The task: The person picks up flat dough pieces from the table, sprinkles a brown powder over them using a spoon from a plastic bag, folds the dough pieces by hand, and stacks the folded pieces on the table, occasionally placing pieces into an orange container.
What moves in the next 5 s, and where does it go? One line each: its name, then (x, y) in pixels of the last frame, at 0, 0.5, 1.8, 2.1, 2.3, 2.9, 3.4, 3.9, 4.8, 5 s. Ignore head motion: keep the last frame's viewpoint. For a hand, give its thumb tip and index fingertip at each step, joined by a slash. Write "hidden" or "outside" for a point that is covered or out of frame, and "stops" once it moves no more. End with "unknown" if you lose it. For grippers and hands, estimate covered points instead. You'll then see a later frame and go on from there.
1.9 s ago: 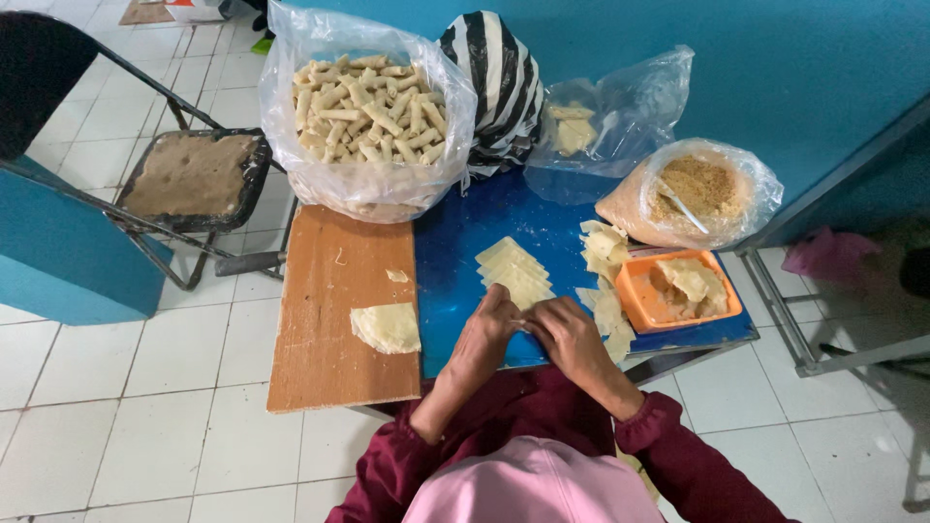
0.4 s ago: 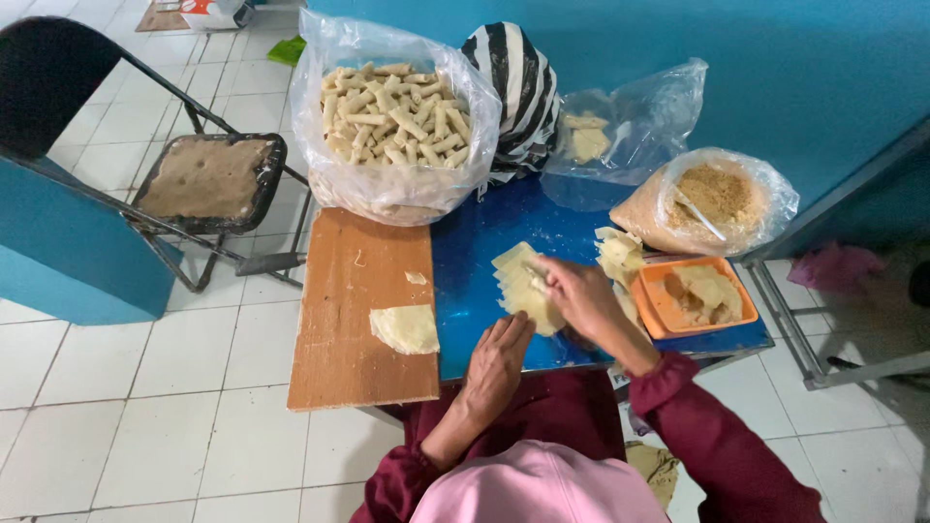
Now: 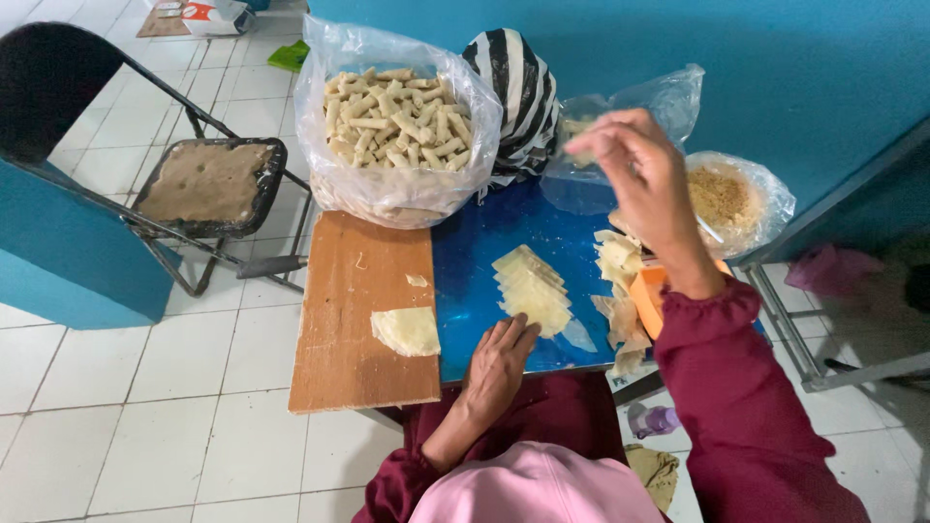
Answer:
white plastic spoon: (708, 228) (693, 217) (674, 243) (569, 310) (570, 319) (576, 321) (706, 215) (709, 222) stops
left hand: (528, 348)/(536, 324) (527, 349)/(533, 326) (509, 333)/(501, 318) (513, 331)/(498, 323) (507, 324)/(502, 322) (517, 320)/(514, 321) (526, 329)/(524, 309) (519, 330)/(515, 313) (537, 345)/(530, 314) (536, 331)/(532, 317)
right hand: (601, 144)/(585, 148) (704, 236)/(717, 225) (708, 264)/(699, 255) (604, 324)/(598, 314) (597, 331)/(594, 321) (613, 337)/(604, 321) (724, 219)/(728, 216) (564, 324)/(566, 311) (560, 332)/(547, 313) (549, 316)/(554, 309)

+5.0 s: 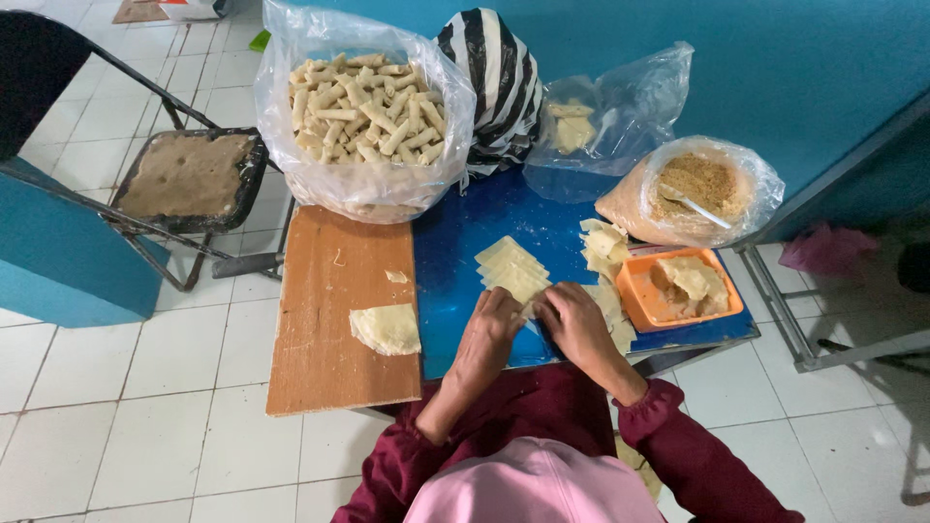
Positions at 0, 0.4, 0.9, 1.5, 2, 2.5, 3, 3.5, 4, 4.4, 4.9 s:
white plastic spoon: (697, 209) (697, 209) (697, 209) (697, 209) (697, 209) (697, 209) (697, 209) (704, 207) (698, 209) (641, 226) (552, 298)
thin dough wrapper: (527, 309) (523, 312) (520, 313) (518, 310) (521, 282) hidden hidden hidden hidden hidden hidden
left hand: (524, 323)/(520, 309) (512, 303)/(516, 300) (515, 305)/(514, 304) (507, 299)/(505, 296) (503, 334)/(515, 309) (523, 333)/(528, 312) (522, 337)/(528, 310) (519, 335)/(526, 309) (518, 334)/(524, 310) (510, 326)/(513, 312) (502, 309)/(491, 299)
right hand: (538, 307)/(542, 300) (537, 312)/(527, 301) (530, 310)/(527, 302) (537, 314)/(534, 297) (551, 286)/(522, 253) (546, 268)/(540, 258) (688, 167)/(682, 154) (728, 219)/(722, 205) (733, 220)/(725, 210) (675, 241)/(660, 231) (576, 303)/(567, 295)

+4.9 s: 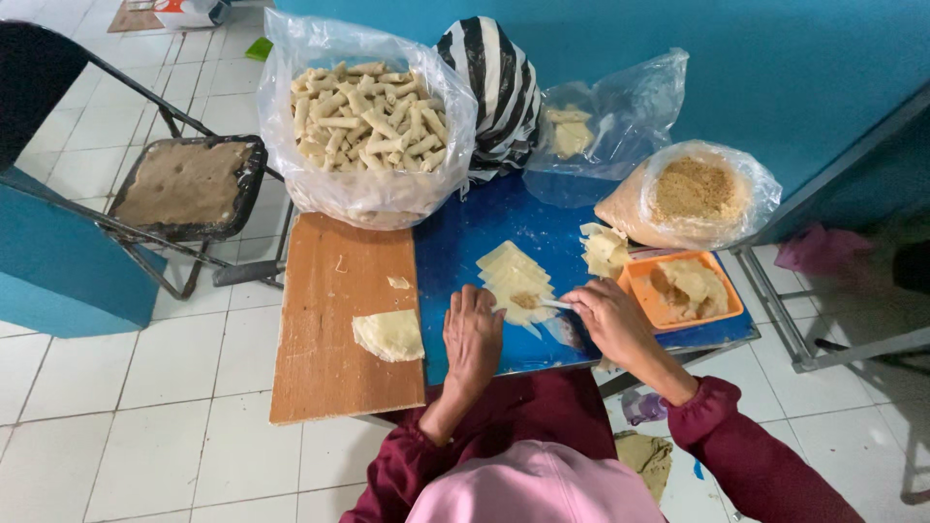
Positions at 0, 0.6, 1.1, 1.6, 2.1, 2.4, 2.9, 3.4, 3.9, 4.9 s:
white plastic spoon: (552, 302) (575, 290) (693, 198) stops
left hand: (503, 314)/(492, 304) (490, 307)/(491, 305) (501, 306)/(500, 304) (507, 310)/(503, 296) (512, 304)/(510, 288) (520, 308)/(513, 289) (526, 329)/(524, 300) (513, 298)/(519, 297) (509, 306)/(515, 294) (515, 315)/(514, 296)
right hand: (577, 307)/(567, 299) (610, 307)/(605, 291) (625, 260)/(613, 244) (553, 311)/(561, 304) (553, 310)/(549, 299) (551, 318)/(543, 299) (541, 306)/(540, 296) (536, 297)/(532, 289) (531, 305)/(530, 298) (529, 296)/(530, 292)

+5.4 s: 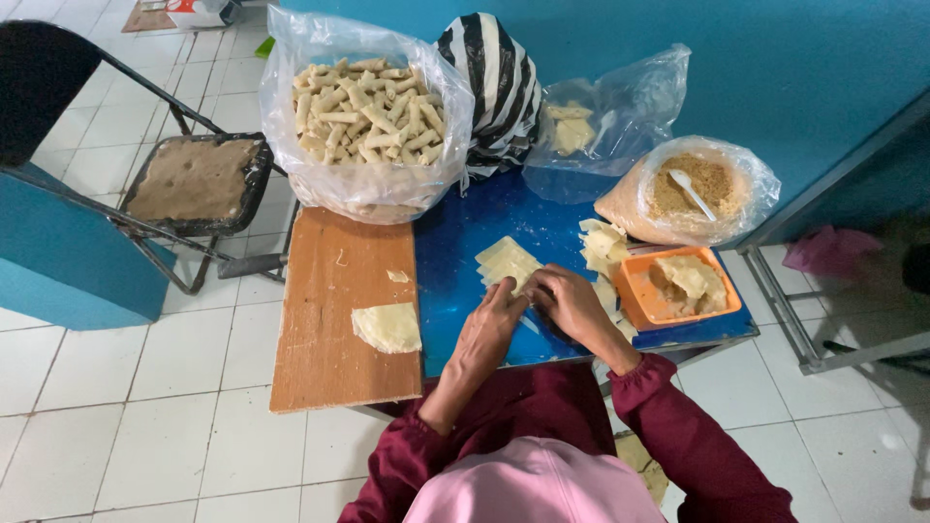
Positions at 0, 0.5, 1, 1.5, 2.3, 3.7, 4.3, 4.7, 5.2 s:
thin dough wrapper: (522, 291) (521, 294) (520, 294) (522, 302) (525, 301) (521, 277) (530, 290) (531, 297) (444, 128)
left hand: (512, 314)/(528, 294) (513, 294)/(517, 290) (516, 303)/(511, 280) (512, 289)/(515, 291) (518, 295)/(520, 291) (500, 318)/(511, 294) (523, 295)/(531, 278) (516, 296)/(523, 289) (500, 292)/(490, 277)
right hand: (530, 292)/(531, 286) (528, 292)/(529, 288) (529, 291)/(530, 286) (529, 291)/(530, 285) (528, 294)/(528, 286) (535, 292)/(520, 268) (550, 298)/(543, 285) (547, 306)/(540, 288) (522, 147)/(500, 115)

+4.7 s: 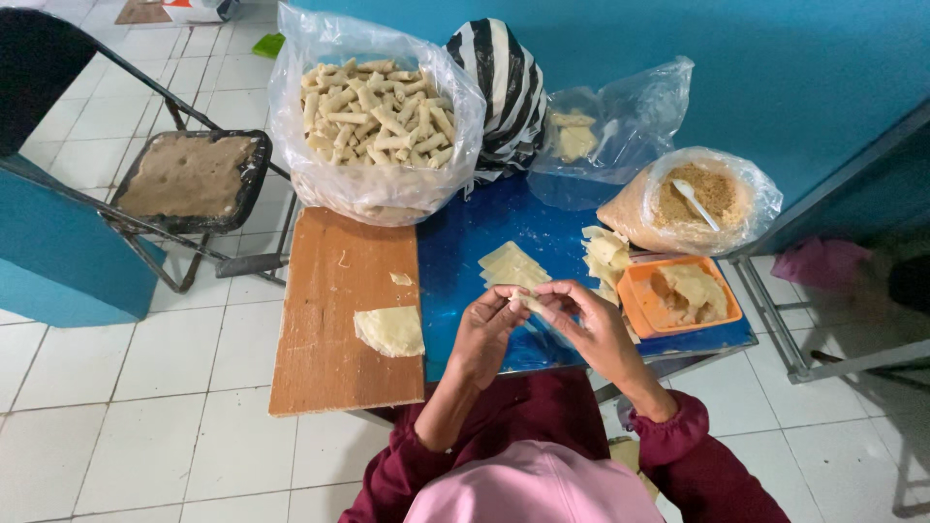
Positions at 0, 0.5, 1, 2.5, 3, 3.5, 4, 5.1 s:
white plastic spoon: (696, 203) (696, 203) (690, 201) (711, 216) (599, 247) (549, 288) (556, 295) (699, 217)
thin dough wrapper: (532, 302) (452, 131) hidden hidden hidden hidden hidden hidden
left hand: (517, 302)/(523, 294) (500, 296)/(490, 281) (498, 302)/(483, 290) (500, 305)/(495, 292) (502, 303)/(490, 282) (505, 304)/(496, 280) (512, 300)/(502, 277) (509, 305)/(515, 291)
right hand: (548, 312)/(542, 294) (531, 152)/(508, 120) (702, 214)/(708, 198) (751, 233)/(743, 219) (644, 263)/(632, 253) (579, 284)/(574, 279) (594, 304)/(583, 287) (550, 316)/(552, 300)

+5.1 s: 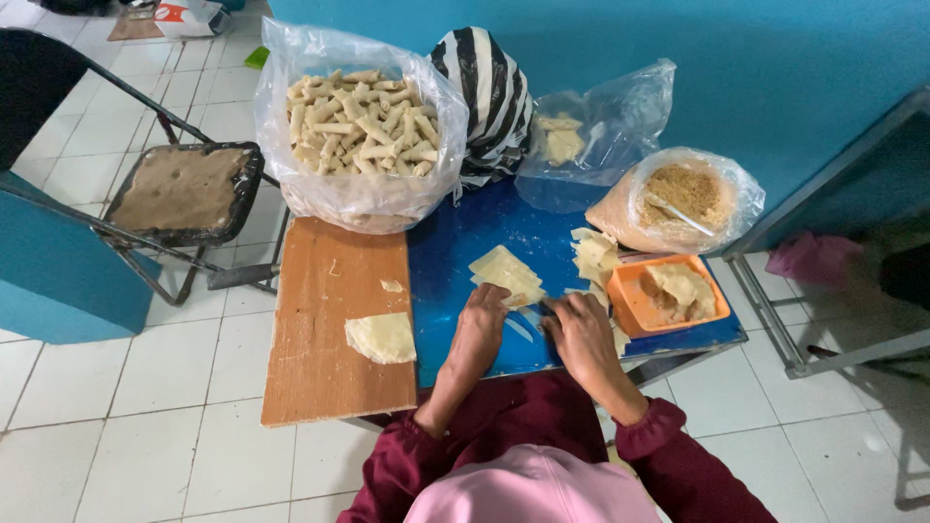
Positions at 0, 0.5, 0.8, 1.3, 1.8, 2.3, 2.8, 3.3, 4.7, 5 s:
thin dough wrapper: (519, 293) (515, 303) (516, 295) (511, 298) (511, 298) (508, 295) (505, 274) (426, 109) hidden hidden
left hand: (502, 308)/(508, 294) (510, 319)/(511, 298) (502, 287)/(506, 288) (504, 298)/(507, 294) (501, 289)/(503, 289) (501, 304)/(498, 287) (504, 318)/(505, 300) stops
right hand: (543, 319)/(545, 302) (528, 303)/(525, 294) (522, 287)/(523, 279) (517, 301)/(517, 290) (518, 295)/(515, 285) (527, 295)/(515, 270) (517, 276)/(498, 250) (557, 122)/(549, 80) (720, 229)/(712, 212) (705, 240)/(696, 225)

